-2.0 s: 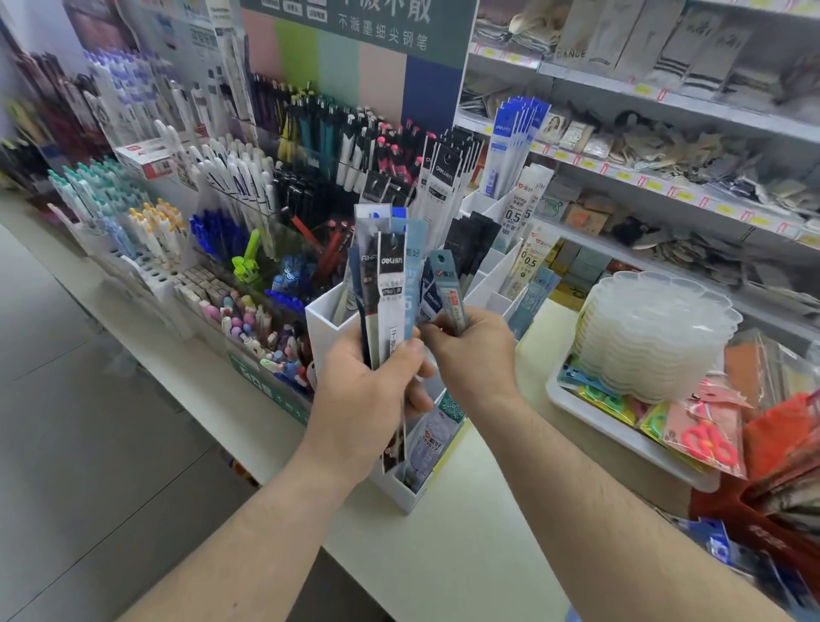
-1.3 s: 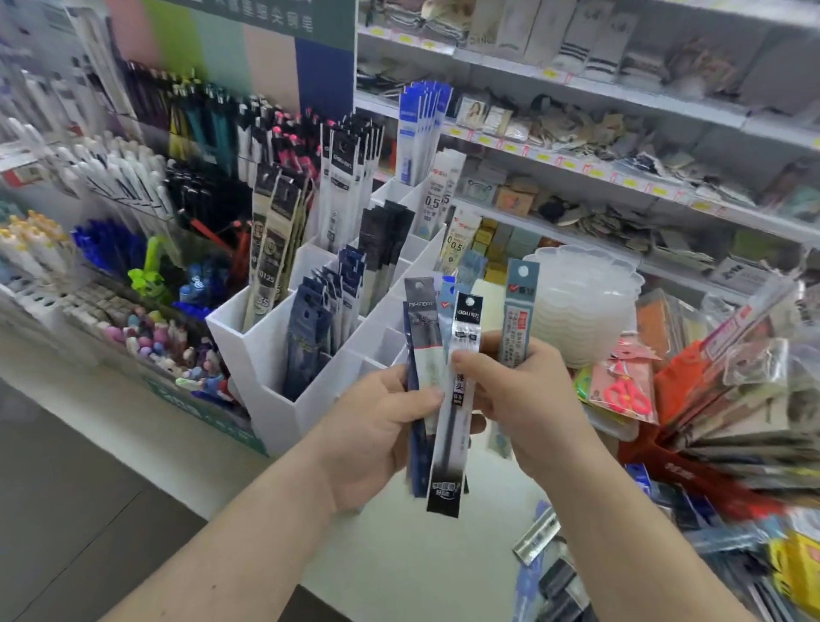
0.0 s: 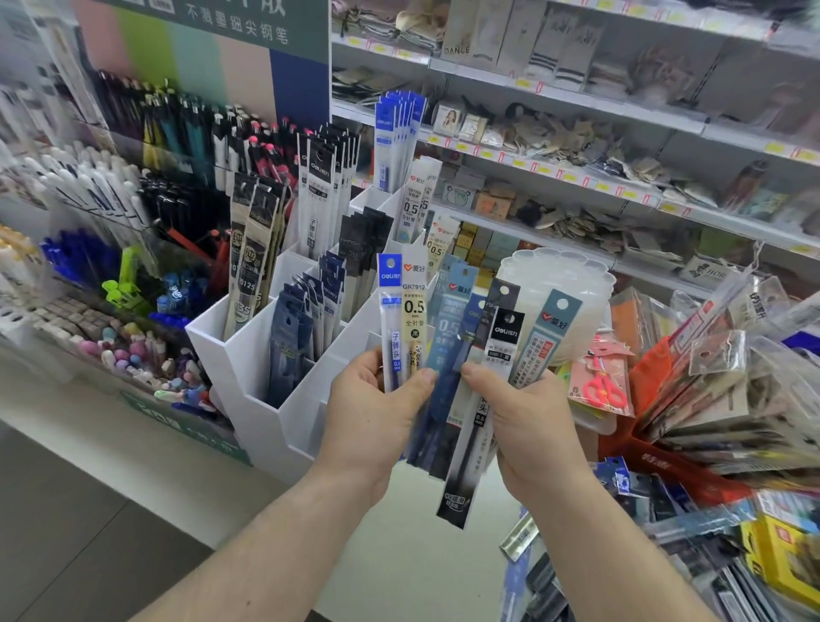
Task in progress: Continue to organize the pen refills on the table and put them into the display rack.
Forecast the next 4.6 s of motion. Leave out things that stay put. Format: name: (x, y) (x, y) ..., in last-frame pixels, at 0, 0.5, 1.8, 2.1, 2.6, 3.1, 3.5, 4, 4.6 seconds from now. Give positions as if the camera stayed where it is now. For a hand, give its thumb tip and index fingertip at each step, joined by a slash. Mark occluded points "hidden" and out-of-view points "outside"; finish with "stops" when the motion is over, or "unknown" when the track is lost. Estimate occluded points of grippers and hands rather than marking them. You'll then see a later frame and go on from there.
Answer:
blue and white Deli refill pack: (395, 344) (398, 357) (110, 417) (121, 418) (256, 380) (185, 389) (257, 366) (237, 363) (262, 352)
cream 0.5 refill pack: (414, 340) (416, 352) (145, 401) (152, 403) (280, 380) (213, 378) (283, 375) (257, 361) (281, 347)
light blue 0.5 refill pack: (441, 349) (441, 349) (184, 383) (194, 386) (309, 367) (247, 364) (314, 367) (284, 355) (309, 353)
light blue refill pack with white label: (533, 359) (522, 360) (418, 270) (300, 333) (393, 321) (345, 332) (411, 314) (500, 240) (407, 258)
black and white Deli refill pack: (479, 418) (468, 416) (378, 316) (319, 384) (373, 371) (350, 384) (384, 382) (450, 291) (397, 311)
black and grey refill pack: (471, 372) (470, 355) hidden hidden (356, 379) (335, 388) (361, 376) (416, 270) (359, 270)
dark blue refill pack: (447, 391) (448, 382) (309, 329) hidden hidden hidden hidden hidden hidden
left hand: (429, 371)/(424, 349) (453, 389)/(441, 357) (215, 400)/(196, 391) (223, 402)/(204, 391) (326, 387)/(315, 370) (268, 376)/(256, 373) (361, 395)/(346, 396) (322, 370)/(321, 383) (303, 362)/(320, 346)
right hand: (463, 367)/(459, 348) (457, 365)/(451, 355) (332, 289)/(349, 307) (270, 363)/(304, 381) (337, 331)/(341, 343) (297, 360)/(318, 377) (355, 314)/(340, 333) (440, 236)/(442, 236) (375, 270)/(389, 301)

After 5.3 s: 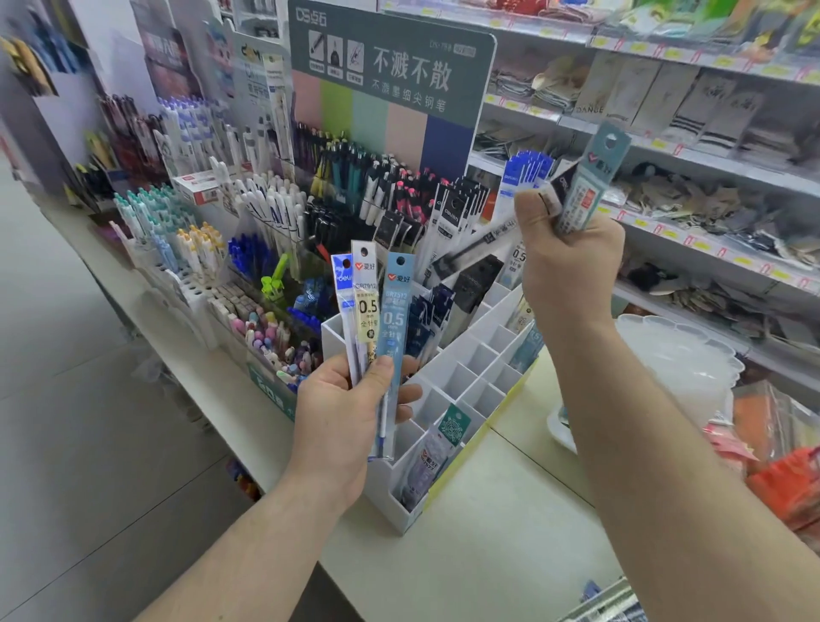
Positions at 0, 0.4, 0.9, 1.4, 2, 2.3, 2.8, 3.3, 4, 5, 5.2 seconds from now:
blue and white Deli refill pack: (350, 340) (354, 342) (381, 343) (423, 349) (458, 354) (492, 369) (519, 374) (495, 345) (486, 359) (488, 362) (491, 356)
cream 0.5 refill pack: (369, 333) (371, 335) (399, 336) (441, 342) (474, 351) (508, 368) (532, 375) (507, 339) (503, 351) (531, 304) (532, 301)
light blue 0.5 refill pack: (391, 346) (393, 351) (420, 351) (461, 358) (491, 368) (527, 385) (541, 398) (574, 335) (534, 333) (531, 341) (531, 341)
light blue refill pack with white label: (583, 199) (469, 231) (522, 271) (507, 375) (557, 415) (549, 402) (547, 402) (579, 332) (537, 334) (534, 342) (534, 342)
black and white Deli refill pack: (506, 228) (436, 254) hidden hidden hidden hidden hidden hidden hidden hidden hidden
left hand: (386, 353)/(393, 338) (387, 359)/(394, 347) (410, 361)/(421, 349) (453, 369)/(471, 363) (485, 374)/(512, 378) (518, 396)/(531, 397) (536, 400)/(549, 403) (517, 358)/(524, 353) (513, 364)/(521, 365) (505, 359)/(517, 363) (507, 352)/(519, 355)
right hand: (516, 189)/(542, 233) (432, 236)/(450, 265) (484, 238)/(476, 268) (503, 347)/(502, 350) (560, 371)/(513, 368) (575, 361)/(526, 346) (554, 364)/(542, 365) (579, 322)/(579, 329) (546, 317)/(542, 334) (533, 307)/(538, 312) (541, 278)/(522, 308)

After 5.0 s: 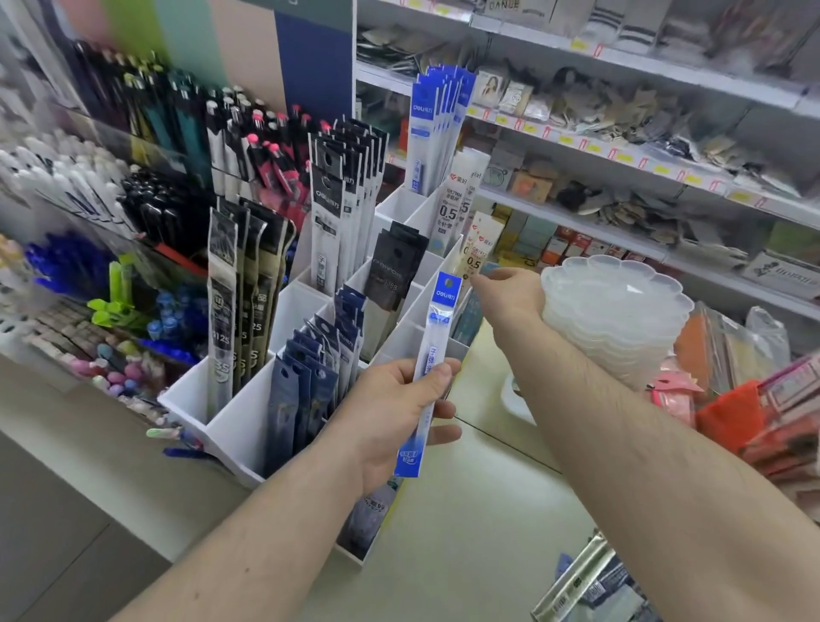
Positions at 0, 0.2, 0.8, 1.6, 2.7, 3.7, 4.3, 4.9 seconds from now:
blue and white Deli refill pack: (428, 372) (431, 363) (518, 119) (434, 135) hidden hidden hidden hidden
bundle of assorted refill packs: hidden hidden hidden hidden (606, 613) (601, 595) (589, 482) (549, 493)
left hand: (449, 365)/(464, 367) (449, 354)/(465, 357) (454, 350)/(443, 346) (459, 378)/(449, 362) (561, 506)/(552, 475) (607, 595)/(599, 575) (574, 490)/(570, 463) (559, 520)/(559, 470)
right hand: (473, 272)/(478, 276) (479, 245)/(460, 285) (538, 92)/(521, 119) (437, 132)/(451, 170) (615, 464)/(612, 483) outside/(738, 604) outside/(689, 599) (481, 538)/(509, 475)

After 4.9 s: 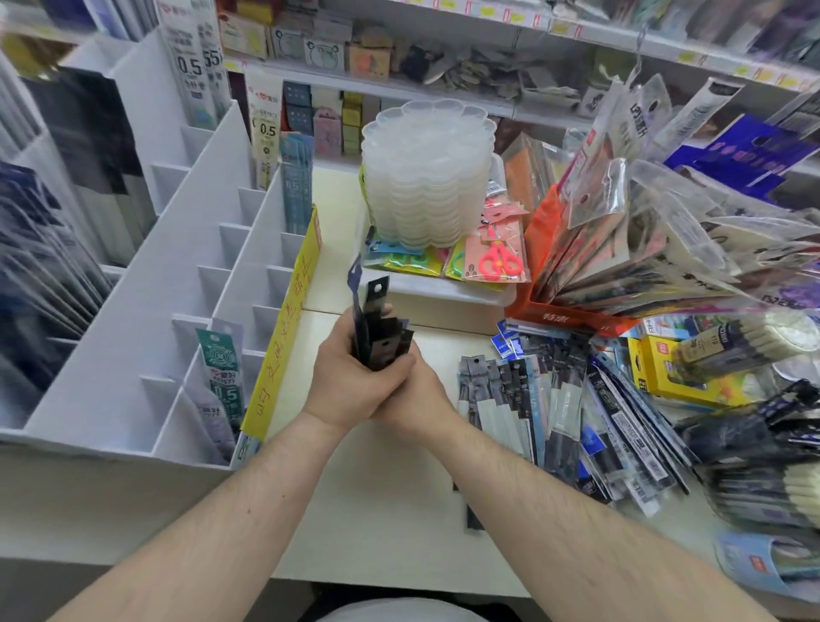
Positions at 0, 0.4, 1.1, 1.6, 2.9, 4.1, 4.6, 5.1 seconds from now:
bundle of assorted refill packs: (377, 336) (375, 354) (448, 419) (454, 416) (365, 387) (364, 371) (346, 370) (332, 386)
left hand: (407, 360)/(390, 315) (408, 386)/(388, 350) (468, 414)/(467, 408) (466, 407)/(468, 401) (396, 370)/(396, 349) (406, 384)/(374, 332) (379, 378)/(370, 364) (371, 352)/(388, 359)
right hand: (345, 402)/(364, 341) (356, 401)/(362, 372) (553, 411)/(637, 388) (504, 414)/(556, 379) (340, 424)/(361, 355) (352, 416)/(335, 386) (346, 439)/(345, 381) (332, 393)/(363, 378)

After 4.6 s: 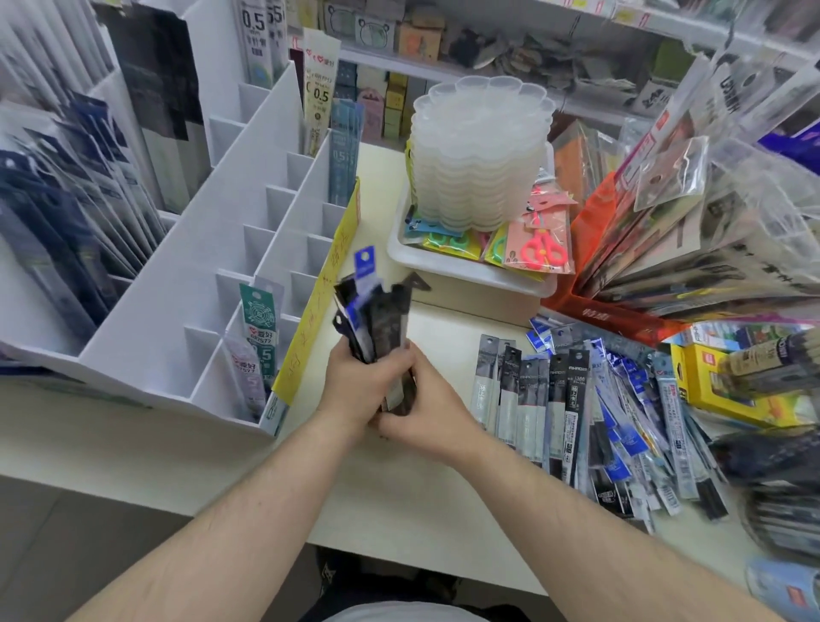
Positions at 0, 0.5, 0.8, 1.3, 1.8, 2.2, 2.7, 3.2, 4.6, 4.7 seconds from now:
bundle of assorted refill packs: (382, 340) (379, 348) (344, 350) (305, 351) (278, 365) (280, 346) (280, 324) (297, 319) (76, 309) (41, 306)
few black and grey refill packs: hidden hidden (411, 334) (383, 325) (367, 326) (378, 318) (368, 306) (397, 302) (327, 181) (294, 157)
few black and grey refill packs: hidden hidden hidden hidden hidden hidden hidden hidden (145, 282) (112, 286)
left hand: (411, 354)/(402, 340) (412, 321)/(426, 331) (387, 361)/(410, 331) (370, 338)/(362, 310) (339, 364)/(341, 317) (327, 359)/(342, 312) (340, 328)/(337, 284) (355, 334)/(360, 293) (155, 288)/(107, 284) (108, 301)/(76, 292)
right hand: (374, 410)/(377, 353) (368, 358)/(400, 347) (398, 334)/(377, 326) (336, 314)/(333, 314) (307, 320)/(296, 328) (329, 294)/(320, 316) (318, 306)/(315, 302) (363, 272)/(352, 286) (338, 169)/(347, 180) (309, 144)/(319, 150)

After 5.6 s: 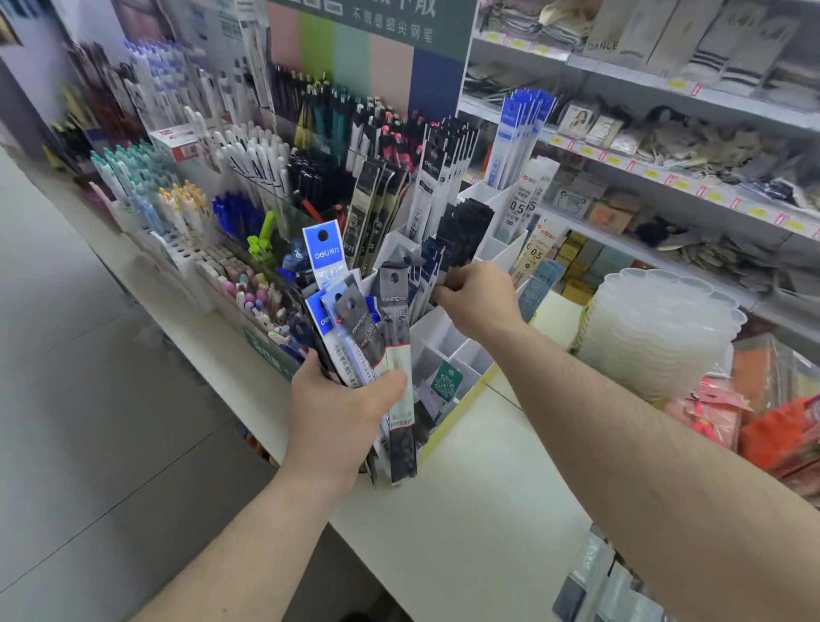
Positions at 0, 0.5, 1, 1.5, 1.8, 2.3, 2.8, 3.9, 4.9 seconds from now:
bundle of assorted refill packs: (363, 363) (398, 367) (379, 365) (380, 361) (384, 361) (445, 384) (473, 393) (488, 405) (423, 376)
few black and grey refill packs: (398, 372) (432, 378) (414, 378) (417, 373) (423, 372) (481, 396) (513, 406) (549, 399) (533, 344)
left hand: (401, 376)/(386, 354) (432, 386)/(429, 361) (414, 381)/(408, 355) (423, 377)/(411, 350) (425, 379)/(424, 350) (483, 398)/(492, 365) (518, 410)/(524, 383) (539, 422)/(533, 393) (459, 390)/(450, 365)
right hand: (437, 285)/(436, 297) (485, 249)/(478, 242) (455, 213)/(447, 207) (457, 244)/(449, 257) (468, 245)/(468, 235) (476, 372)/(493, 395) (513, 379)/(522, 403) (564, 368)/(570, 382) (536, 319)/(532, 326)

